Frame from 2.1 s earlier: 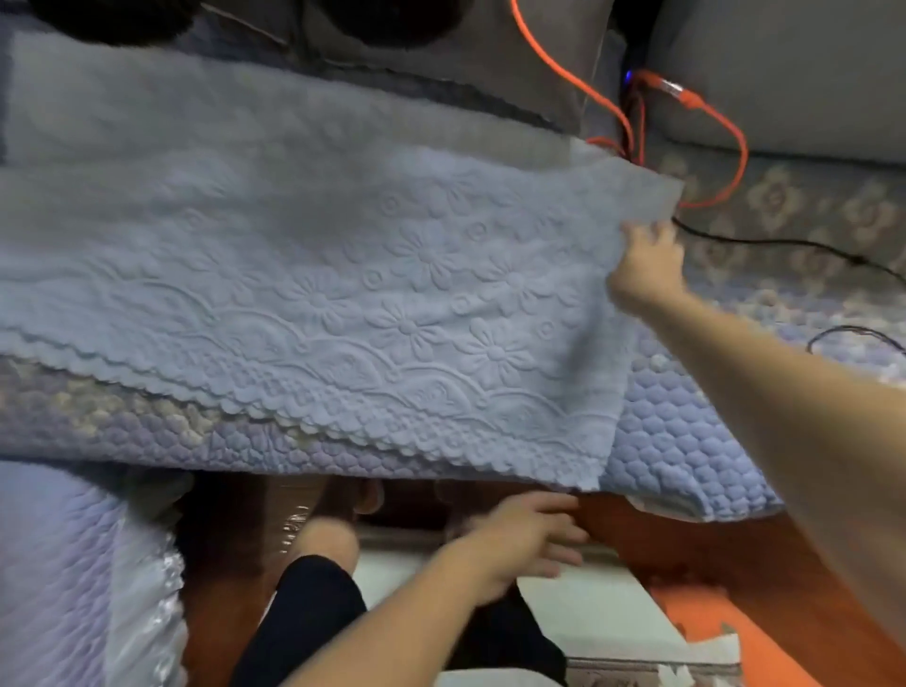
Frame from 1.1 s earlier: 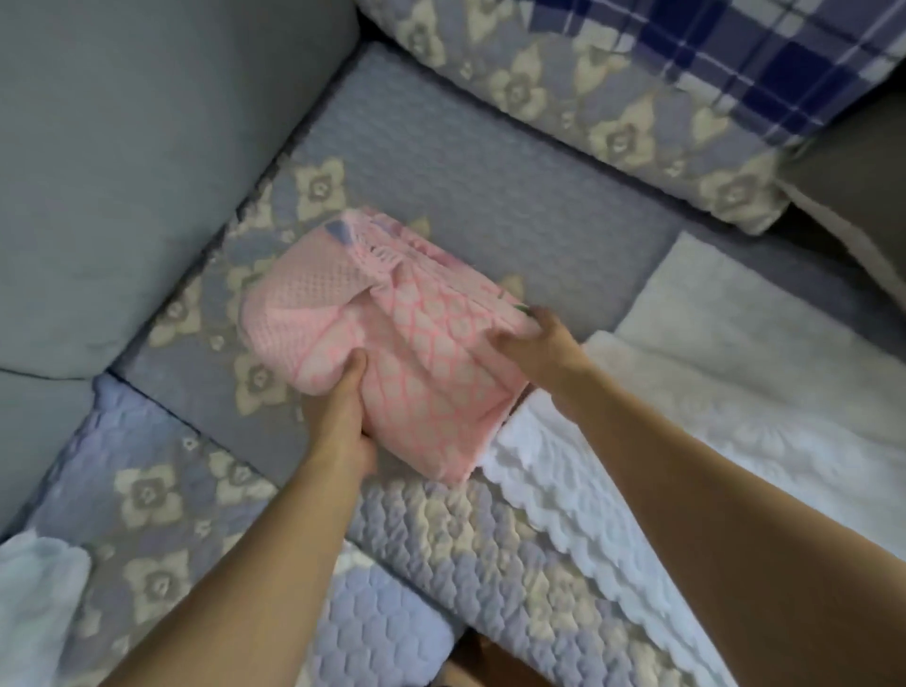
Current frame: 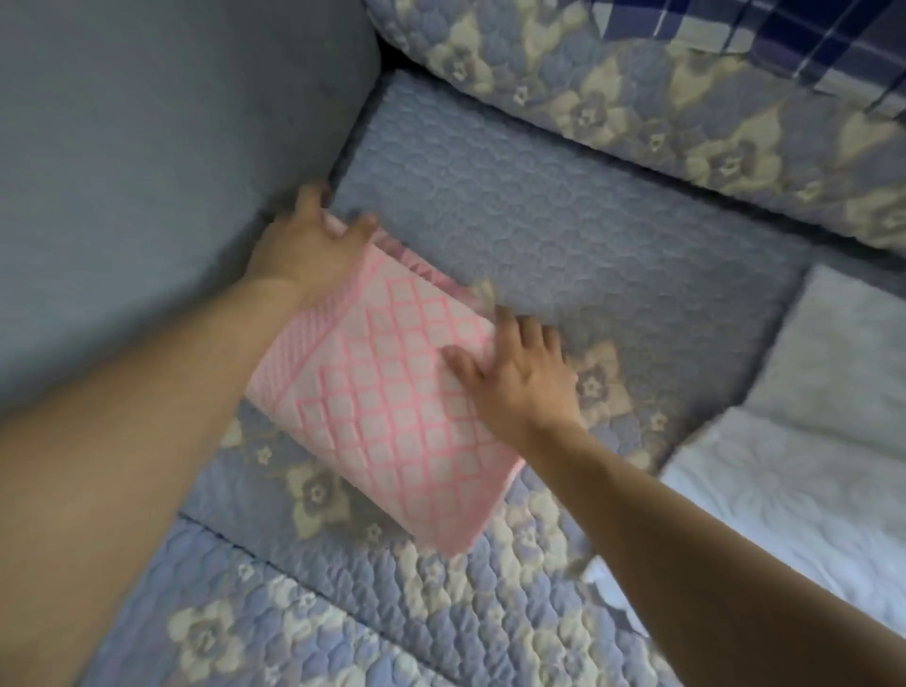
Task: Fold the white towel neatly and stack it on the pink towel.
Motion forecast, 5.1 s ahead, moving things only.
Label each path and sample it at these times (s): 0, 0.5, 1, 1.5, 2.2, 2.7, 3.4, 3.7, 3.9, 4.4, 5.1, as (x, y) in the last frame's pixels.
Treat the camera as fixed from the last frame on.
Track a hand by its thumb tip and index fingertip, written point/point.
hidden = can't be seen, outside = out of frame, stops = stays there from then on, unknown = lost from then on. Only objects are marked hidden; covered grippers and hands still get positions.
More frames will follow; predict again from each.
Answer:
folded pink towel: (389, 380) (394, 360) (385, 345) (392, 362) (392, 362) (392, 362) (392, 362) (392, 362) (392, 362) (392, 362) hidden
white floral towel: (807, 482) (807, 482) (807, 482) outside outside outside outside outside outside outside outside
left hand: (370, 220)/(332, 206) (392, 226)/(366, 172) (464, 361)/(450, 308) (646, 574)/(622, 601) (607, 597)/(575, 582) (601, 595)/(582, 596) (576, 618)/(589, 616) (538, 626)/(546, 638) (578, 624)/(543, 619) (636, 686)/(652, 611) outside
right hand: (454, 350)/(505, 320) (478, 339)/(523, 350) (637, 444)/(636, 406) (859, 311)/(884, 280) outside outside outside outside outside outside outside

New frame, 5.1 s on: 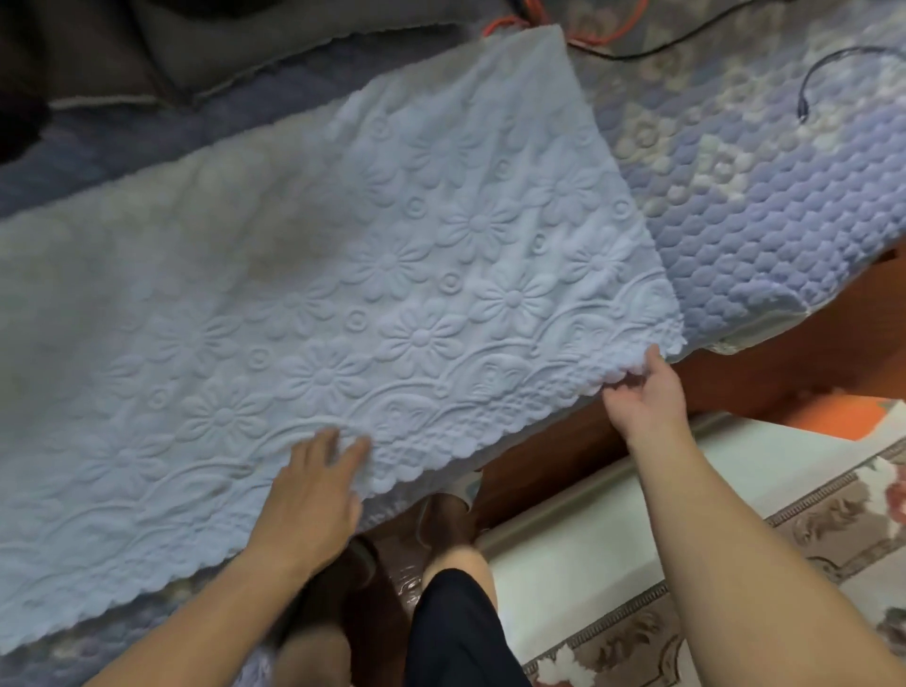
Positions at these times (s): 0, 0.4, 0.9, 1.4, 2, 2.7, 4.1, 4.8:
white floral towel: (304, 319) (331, 307) (308, 291) (308, 291) (357, 286) (259, 330) (8, 482) outside
left hand: (344, 511)/(357, 449) (414, 484)/(434, 414) (394, 292)/(382, 267) (328, 176)/(300, 138) (438, 213)/(424, 167) (422, 399)/(435, 384) (21, 612)/(42, 615) outside
right hand: (642, 344)/(630, 348) (643, 332)/(644, 340) (604, 217)/(624, 197) (496, 134)/(513, 96) (642, 254)/(667, 262) (622, 286)/(607, 273) outside outside

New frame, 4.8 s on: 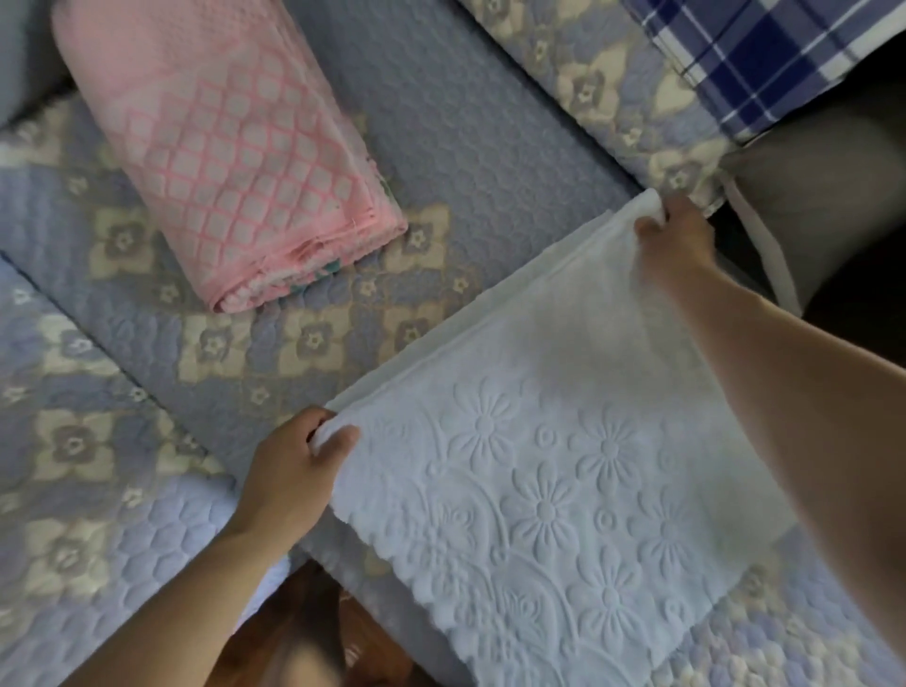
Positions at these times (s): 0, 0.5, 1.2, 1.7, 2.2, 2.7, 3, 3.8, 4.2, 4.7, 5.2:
white floral towel: (573, 453) (550, 444) (558, 466) (537, 594) (607, 543) (601, 533) (595, 525) (628, 521) (628, 521) (633, 525) (724, 575)
left hand: (353, 424)/(349, 437) (340, 410)/(331, 385) (344, 443)/(345, 445) outside/(280, 681) (463, 377)/(465, 401) (554, 432)/(572, 378) (551, 424)/(525, 392) (591, 455)/(594, 399) (506, 383)/(492, 330) (546, 443)/(544, 418) (762, 601)/(776, 548)
right hand: (651, 216)/(661, 206) (610, 223)/(649, 206) outside outside (856, 633)/(805, 620) (717, 536)/(750, 511) (701, 534)/(729, 523) (692, 508)/(730, 481) (662, 491)/(694, 449) (683, 444)/(674, 408) (798, 596)/(809, 567)

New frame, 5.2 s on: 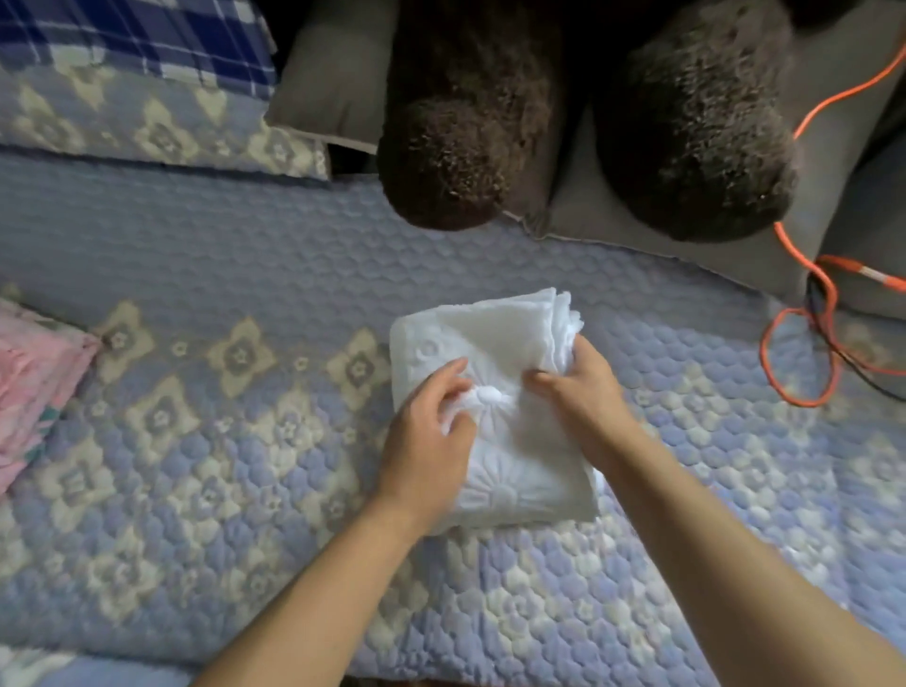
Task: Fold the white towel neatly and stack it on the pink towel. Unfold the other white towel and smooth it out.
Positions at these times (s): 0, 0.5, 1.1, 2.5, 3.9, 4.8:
white floral towel: (493, 408) (510, 399) (512, 408) hidden hidden hidden
left hand: (472, 409)/(471, 360) (512, 459)/(494, 386) (541, 452)/(535, 378) outside outside outside
right hand: (530, 381)/(532, 353) (488, 362)/(507, 314) (546, 386)/(592, 371) outside (54, 379)/(70, 397) outside

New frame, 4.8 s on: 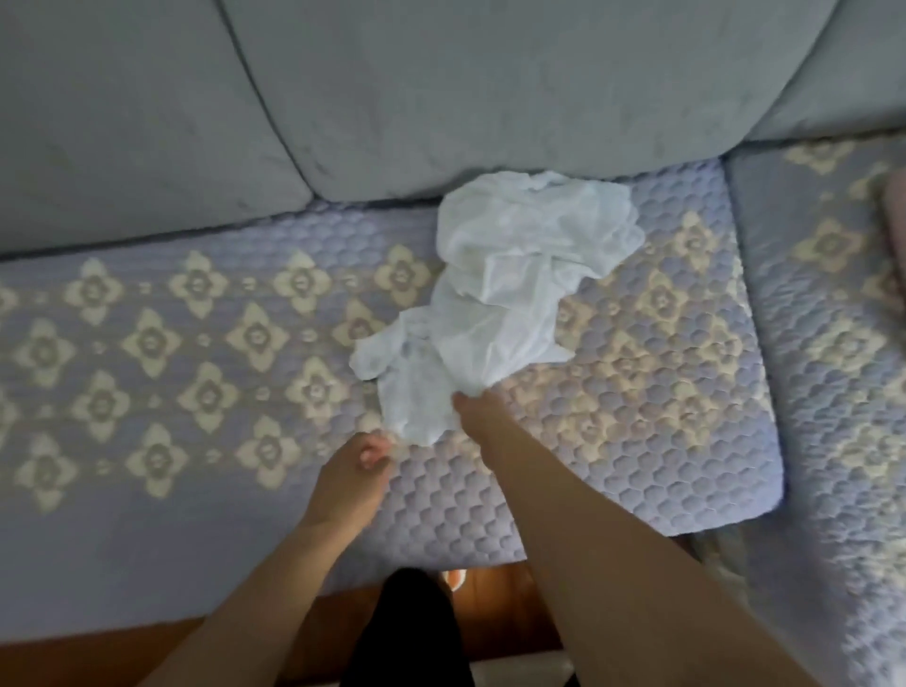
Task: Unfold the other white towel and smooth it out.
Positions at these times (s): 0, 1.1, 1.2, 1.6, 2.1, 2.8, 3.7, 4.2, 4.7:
white floral towel: (493, 290) outside outside outside hidden hidden outside hidden hidden

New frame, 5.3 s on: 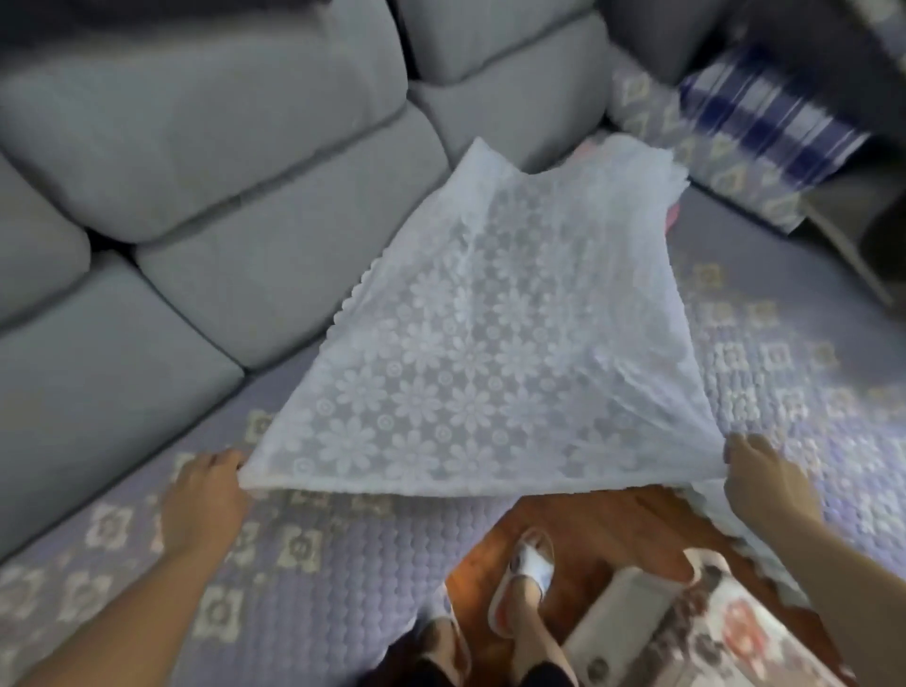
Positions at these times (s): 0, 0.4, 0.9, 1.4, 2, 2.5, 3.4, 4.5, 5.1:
white floral towel: (510, 333) (509, 392) (510, 422) (518, 429) (474, 411) (461, 419) (451, 425) (446, 442) (450, 429)
left hand: (223, 503)/(235, 483) (193, 531)/(203, 515) (197, 544)/(201, 532) (255, 509)/(256, 502) (437, 515)/(446, 505) (444, 527)/(443, 540) (427, 526)/(453, 539) (448, 545)/(476, 554) (415, 472)/(410, 503)
right hand: (748, 482)/(734, 466) (778, 540)/(779, 531) (795, 611)/(790, 577) (741, 540)/(709, 514) (471, 533)/(475, 519) (463, 523)/(463, 516) (451, 530)/(439, 515) (447, 520)/(437, 532) (484, 544)/(464, 492)

